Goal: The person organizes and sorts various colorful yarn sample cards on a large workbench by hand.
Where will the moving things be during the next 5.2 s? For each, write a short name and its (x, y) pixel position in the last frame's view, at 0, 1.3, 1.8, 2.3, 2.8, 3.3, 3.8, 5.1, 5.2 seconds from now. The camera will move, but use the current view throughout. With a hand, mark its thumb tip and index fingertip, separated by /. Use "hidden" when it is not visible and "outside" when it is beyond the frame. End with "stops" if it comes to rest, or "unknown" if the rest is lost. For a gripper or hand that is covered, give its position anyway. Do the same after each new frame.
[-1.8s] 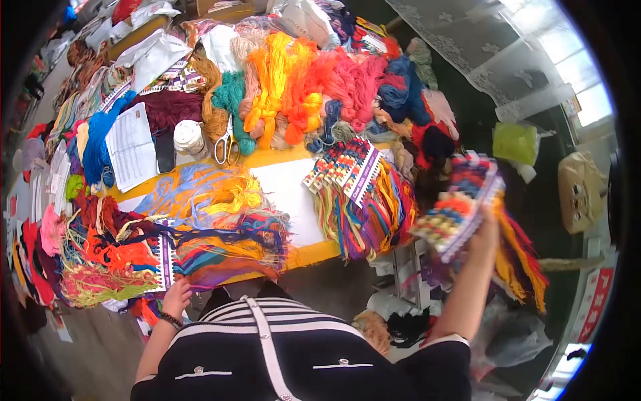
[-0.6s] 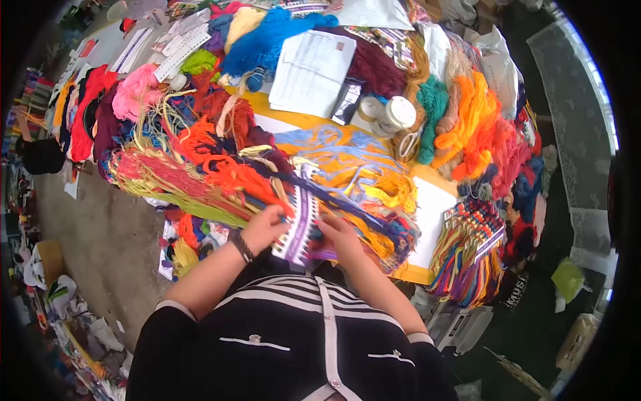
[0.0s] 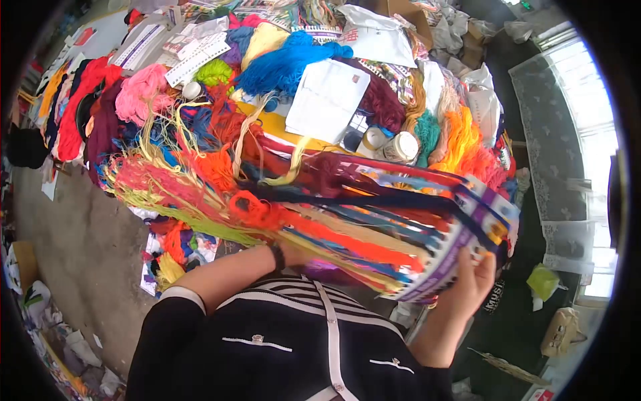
purple and white yarn sample card: (456, 246) (431, 256) (432, 258) (429, 251) (433, 248) (441, 246) (440, 259) (339, 227) (344, 228)
purple and white yarn sample card: hidden (397, 262) (397, 262) (397, 262) (397, 262) (397, 262) (291, 196) (331, 228) (335, 229)
left hand: (320, 250)/(324, 242) (463, 213)/(460, 177) (463, 227)/(464, 224) (443, 203)/(445, 164) (442, 213)/(453, 207) (435, 257)/(441, 236) (291, 198)/(283, 185) (299, 214)/(309, 213) (295, 217)/(302, 213)
right hand: (464, 253)/(475, 238) (449, 258)/(454, 241) (445, 256)/(446, 238) (449, 254)/(454, 236) (457, 255)/(463, 240) (465, 249)/(469, 236) (458, 254)/(460, 244) (350, 218)/(348, 211) (357, 218)/(356, 210)

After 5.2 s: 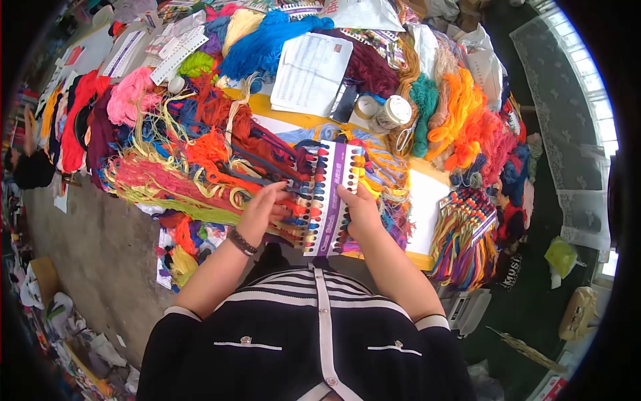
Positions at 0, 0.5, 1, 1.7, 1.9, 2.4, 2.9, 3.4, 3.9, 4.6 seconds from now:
purple and white yarn sample card: (332, 200) (511, 225) (528, 264) (433, 231) (425, 230) (430, 231) (436, 224) (422, 222) (450, 234) (412, 220)
purple and white yarn sample card: (314, 200) (499, 224) (523, 258) (416, 232) (405, 233) (405, 234) (417, 227) (404, 221) (436, 228) (394, 211)
purple and white yarn sample card: hidden hidden (275, 192) (275, 192) (275, 192) (275, 192) (275, 192) (275, 192) (277, 171) (271, 182)
left hand: (273, 191)/(283, 188) (293, 203)/(291, 195) (169, 167)/(175, 160) (403, 143)/(427, 134) (391, 144)/(424, 161) (387, 137)/(404, 126) (395, 184)/(427, 184) (371, 228)/(397, 237) (265, 180)/(265, 175) (270, 172)/(261, 163)
right hand: (340, 187)/(340, 179) (522, 232)/(525, 219) (541, 266)/(540, 260) (436, 225)/(438, 205) (432, 225)/(433, 203) (431, 227)/(433, 208) (440, 219)/(444, 202) (440, 215)/(442, 199) (458, 231)/(462, 221) (424, 215)/(424, 204)

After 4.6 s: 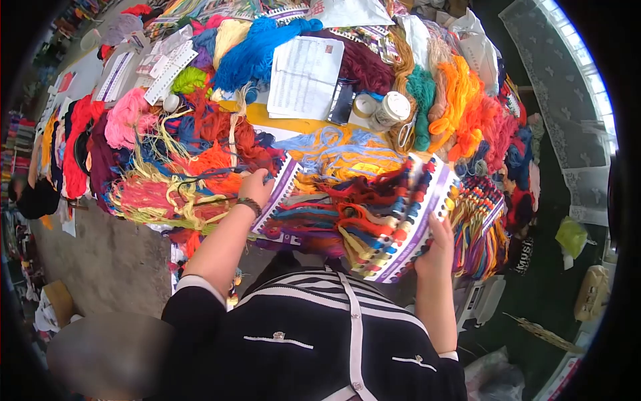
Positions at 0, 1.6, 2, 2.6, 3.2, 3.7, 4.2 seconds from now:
purple and white yarn sample card: (419, 221) (506, 286) (533, 294) (461, 257) (455, 253) (449, 250) (537, 324)
purple and white yarn sample card: (400, 216) (496, 279) (526, 282) (447, 255) (442, 254) (440, 248) (532, 315)
purple and white yarn sample card: (275, 192) (500, 281) (530, 281) (448, 262) (439, 258) (435, 246) (530, 310)
left hand: (274, 182)/(264, 174) (273, 215)/(274, 201) (178, 172)/(190, 166) (459, 175)/(478, 173) (431, 239)/(457, 229) (406, 255)/(425, 262) (368, 221)/(368, 220)
right hand: (431, 215)/(430, 203) (510, 285)/(515, 275) (532, 298)/(537, 290) (463, 268)/(471, 242) (461, 254)/(467, 231) (463, 254)/(465, 234) (540, 327)/(541, 318)

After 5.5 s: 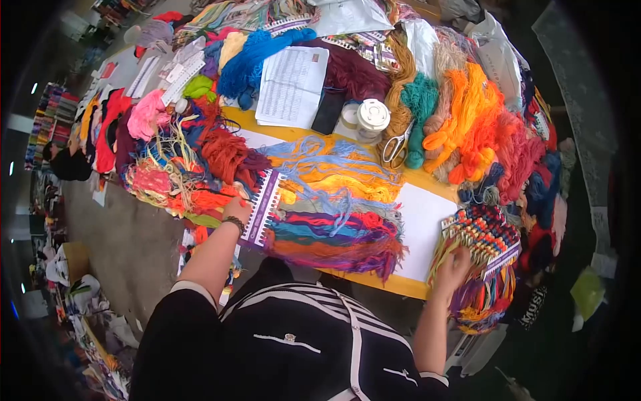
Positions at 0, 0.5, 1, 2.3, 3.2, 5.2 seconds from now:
purple and white yarn sample card: (262, 208) (243, 205) (356, 197) (227, 214) (392, 238) (477, 309)
purple and white yarn sample card: hidden hidden hidden hidden (264, 206) (457, 295)
left hand: (250, 205)/(242, 200) (232, 217)/(233, 213) (235, 207)/(241, 198) (174, 176)/(223, 172) (257, 203)/(253, 203) (154, 183)/(162, 180)
right hand: (451, 256)/(461, 250) (250, 201)/(254, 199) (292, 224)/(327, 201) (217, 211)/(219, 192) (375, 241)/(387, 232) (487, 321)/(499, 307)

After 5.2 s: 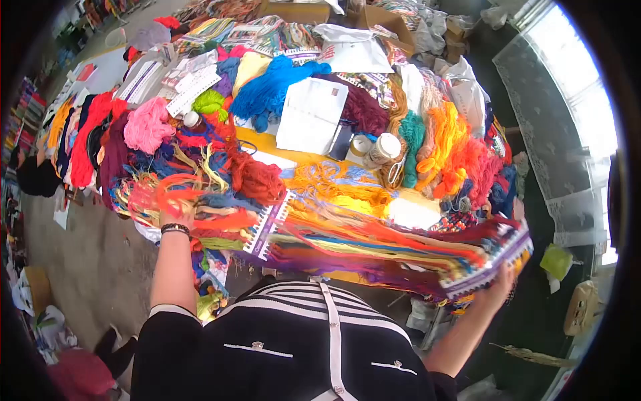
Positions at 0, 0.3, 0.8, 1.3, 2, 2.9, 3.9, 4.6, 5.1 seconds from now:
purple and white yarn sample card: (491, 265) (401, 236) (384, 244) (382, 242) (368, 239) (377, 233) (385, 237) (281, 219) (377, 204)
purple and white yarn sample card: (481, 256) (381, 229) (358, 239) (352, 242) (339, 235) (352, 227) (369, 233) (267, 218) (360, 202)
purple and white yarn sample card: (268, 225) (268, 225) (268, 225) (268, 225) (268, 225) (268, 225) (273, 223) (257, 217) (335, 195)
left hand: (171, 201)/(179, 198) (303, 177)/(311, 165) (360, 216)/(374, 169) (307, 137)/(308, 116) (332, 163)/(370, 165) (336, 224)/(362, 236) (270, 211)/(267, 208) (264, 221)/(267, 212) (284, 254)/(287, 246)
right hand: (504, 262)/(507, 255) (410, 238)/(414, 225) (392, 238)/(393, 220) (391, 243)/(388, 221) (374, 232)/(374, 215) (385, 226)/(387, 211) (395, 230)/(395, 218) (280, 216)/(281, 209) (368, 216)/(376, 193)

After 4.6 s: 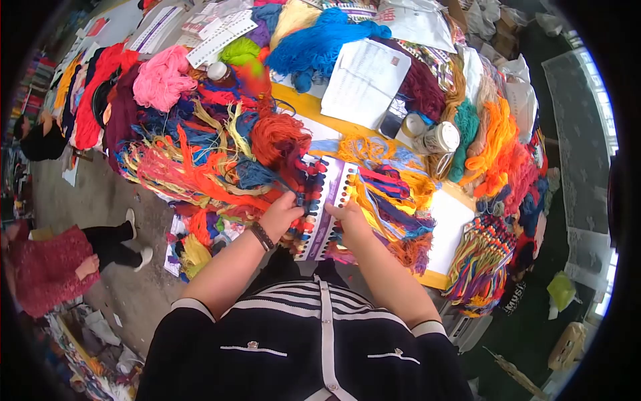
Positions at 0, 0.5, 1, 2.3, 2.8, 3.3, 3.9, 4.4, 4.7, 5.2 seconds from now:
purple and white yarn sample card: (327, 209) (467, 243) (520, 302) (453, 271) (454, 269) (449, 265) (474, 272) (394, 230) (339, 208) (427, 207)
purple and white yarn sample card: (309, 206) (449, 236) (518, 292) (432, 262) (435, 260) (430, 255) (463, 265) (373, 225) (322, 205) (408, 202)
purple and white yarn sample card: (298, 205) (444, 245) (522, 292) (435, 273) (439, 272) (435, 266) (463, 266) (369, 225) (313, 204) (396, 200)
purple and white yarn sample card: hidden hidden (337, 251) (337, 251) (337, 251) (337, 251) (302, 216) (317, 203) (303, 202) (384, 198)
left hand: (305, 209)/(310, 198) (323, 246)/(327, 237) (206, 155)/(214, 155) (436, 206)/(461, 218) (434, 230)/(450, 234) (409, 257)/(429, 262) (308, 197)/(297, 188) (310, 193)/(312, 189) (307, 199)/(309, 198) (299, 233)/(301, 232)
right hand: (327, 207)/(327, 197) (456, 258)/(467, 228) (533, 299)/(533, 291) (451, 272)/(456, 247) (458, 264)/(464, 241) (454, 256)/(458, 237) (483, 268)/(488, 254) (395, 228)/(394, 213) (337, 204)/(339, 193) (423, 214)/(429, 193)

